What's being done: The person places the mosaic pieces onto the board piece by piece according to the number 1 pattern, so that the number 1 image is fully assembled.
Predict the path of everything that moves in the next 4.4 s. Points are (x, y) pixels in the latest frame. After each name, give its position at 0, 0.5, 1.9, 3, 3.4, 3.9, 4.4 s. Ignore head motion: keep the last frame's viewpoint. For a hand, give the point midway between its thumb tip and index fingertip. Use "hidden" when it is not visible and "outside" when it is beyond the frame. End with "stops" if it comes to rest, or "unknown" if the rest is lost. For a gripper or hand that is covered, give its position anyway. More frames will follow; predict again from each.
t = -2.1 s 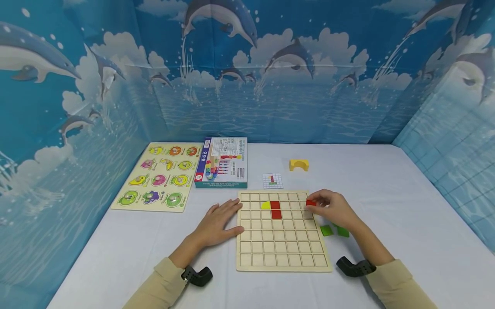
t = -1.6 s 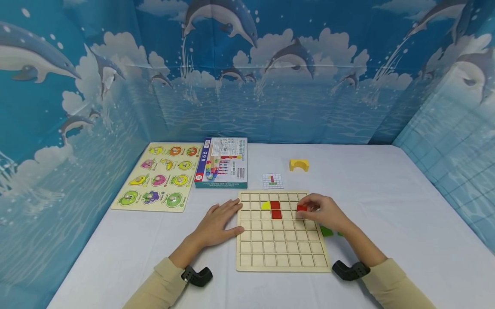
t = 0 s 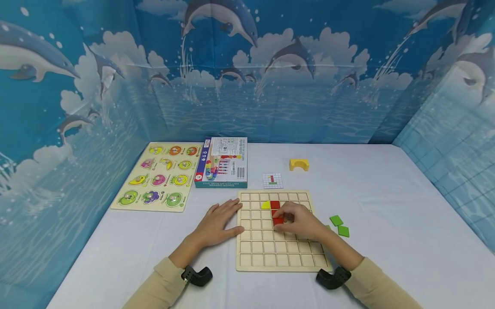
right hand: (281, 224) (280, 225) (281, 225) (300, 220) (308, 217) (324, 212) (336, 210)

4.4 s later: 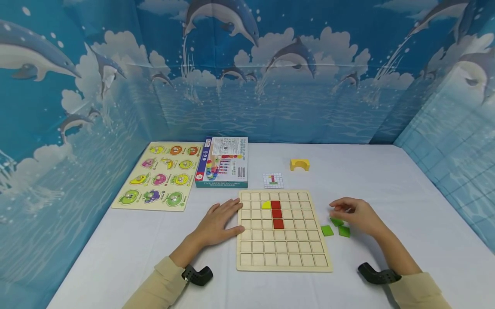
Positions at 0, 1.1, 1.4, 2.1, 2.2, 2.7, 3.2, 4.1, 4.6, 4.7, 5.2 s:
green square mosaic tile: (336, 221) (336, 216) (337, 214) (329, 216) (327, 216) (313, 219) (299, 221) (283, 223) (273, 228) (272, 229) (269, 232)
right hand: (337, 210) (342, 214) (341, 213) (335, 210) (333, 211) (320, 214) (305, 217) (289, 219) (279, 224) (278, 226) (275, 229)

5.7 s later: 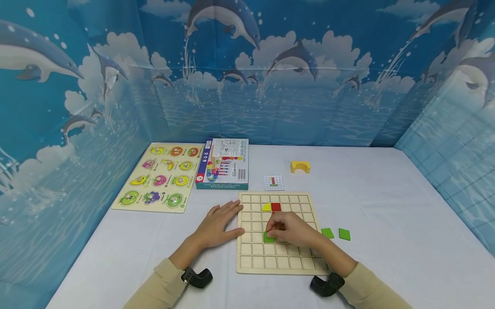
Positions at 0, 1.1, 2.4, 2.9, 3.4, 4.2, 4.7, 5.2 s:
right hand: (274, 235) (274, 235) (305, 229) (322, 226) (338, 220) (346, 228) (347, 233) (347, 233)

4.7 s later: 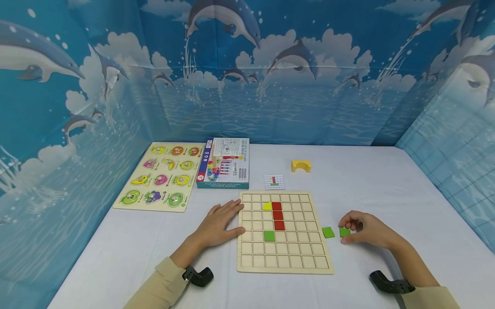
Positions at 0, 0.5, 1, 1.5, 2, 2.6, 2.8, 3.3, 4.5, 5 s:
green square mosaic tile: (345, 232) (345, 230) (340, 228) (328, 229) (316, 229) (304, 229) (300, 228) (290, 230) (280, 234) (280, 235)
right hand: (348, 232) (348, 231) (343, 230) (331, 231) (319, 231) (307, 231) (303, 230) (292, 232) (283, 237) (283, 238)

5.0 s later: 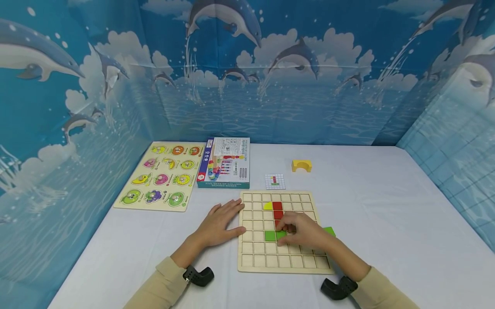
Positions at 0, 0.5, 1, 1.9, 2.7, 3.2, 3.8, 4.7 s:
right hand: (284, 239) (284, 239) (289, 236) (307, 230) (326, 224) (333, 226) (336, 231) (335, 227)

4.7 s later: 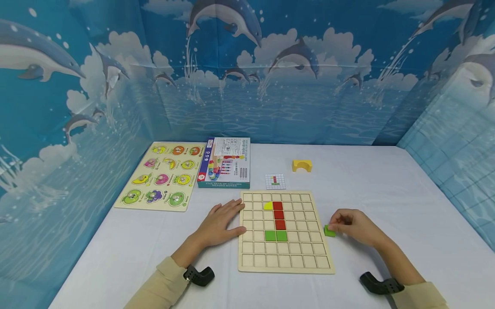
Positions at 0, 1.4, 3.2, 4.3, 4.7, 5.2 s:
green square mosaic tile: (329, 231) (314, 232) (293, 235) stops
right hand: (336, 227) (321, 227) (300, 231) stops

